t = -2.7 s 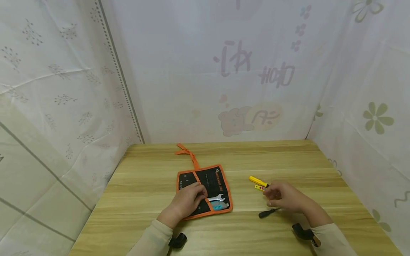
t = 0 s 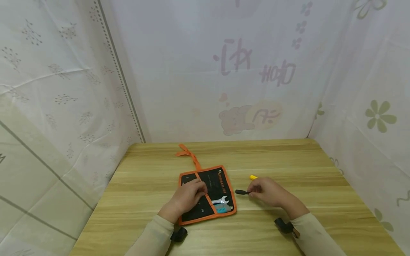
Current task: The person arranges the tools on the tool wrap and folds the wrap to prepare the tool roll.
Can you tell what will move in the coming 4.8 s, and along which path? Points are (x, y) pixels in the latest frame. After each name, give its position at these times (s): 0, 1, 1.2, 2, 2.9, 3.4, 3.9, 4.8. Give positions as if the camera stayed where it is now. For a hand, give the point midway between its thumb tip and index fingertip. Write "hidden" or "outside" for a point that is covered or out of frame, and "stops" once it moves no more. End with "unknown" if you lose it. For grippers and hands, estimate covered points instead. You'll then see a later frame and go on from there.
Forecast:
black-handled screwdriver: (246, 193) (227, 187) (224, 187) (219, 191) (216, 194) stops
right hand: (244, 196) (227, 189) (224, 189) (218, 193) (214, 194) (211, 195) (214, 194) (221, 193)

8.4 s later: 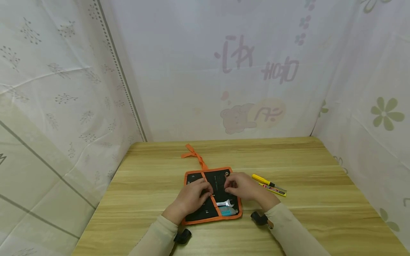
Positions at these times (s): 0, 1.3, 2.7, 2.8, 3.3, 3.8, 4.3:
yellow-handled screwdriver: (266, 182) (266, 182) (260, 180) (259, 180) (251, 179) (244, 179) (237, 182)
right hand: (221, 191) (252, 176) (258, 183) (257, 183) (248, 180) (241, 180) (234, 183)

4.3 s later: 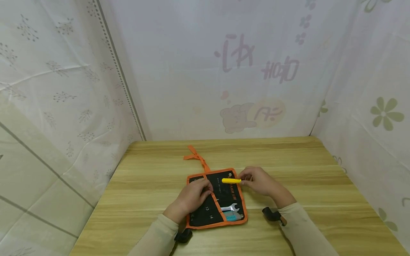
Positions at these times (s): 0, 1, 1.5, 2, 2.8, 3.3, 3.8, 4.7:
yellow-handled screwdriver: (237, 181) (229, 189) (228, 190) (227, 191) (226, 194) (227, 193) (226, 193) (225, 195)
right hand: (234, 183) (225, 190) (224, 192) (222, 192) (221, 194) (222, 196) (222, 195) (219, 198)

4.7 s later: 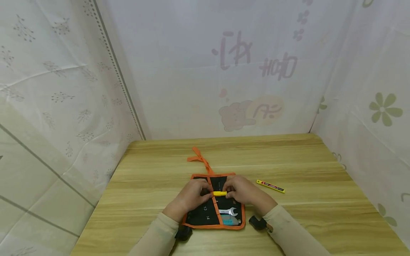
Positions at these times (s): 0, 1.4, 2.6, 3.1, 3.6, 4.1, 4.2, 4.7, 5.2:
yellow-handled screwdriver: (224, 193) (222, 193) (215, 193) (214, 194) (216, 194) (217, 193) stops
right hand: (219, 196) (229, 195) (226, 197) (224, 197) (221, 197) (219, 196) (219, 196) (219, 193) (226, 185)

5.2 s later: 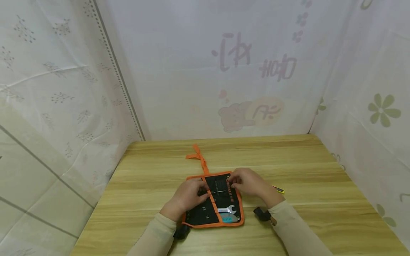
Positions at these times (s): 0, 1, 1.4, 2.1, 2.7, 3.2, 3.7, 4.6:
flat yellow blade case: (278, 190) (278, 190) (270, 187) (268, 186) (263, 183) (254, 177) (243, 173) (230, 182)
left hand: (204, 196) (202, 189) (200, 189) (199, 191) (199, 189) (199, 189) (201, 189) (205, 191)
right hand: (226, 185) (253, 180) (269, 186) (274, 192) (267, 188) (258, 182) (245, 178) (231, 184)

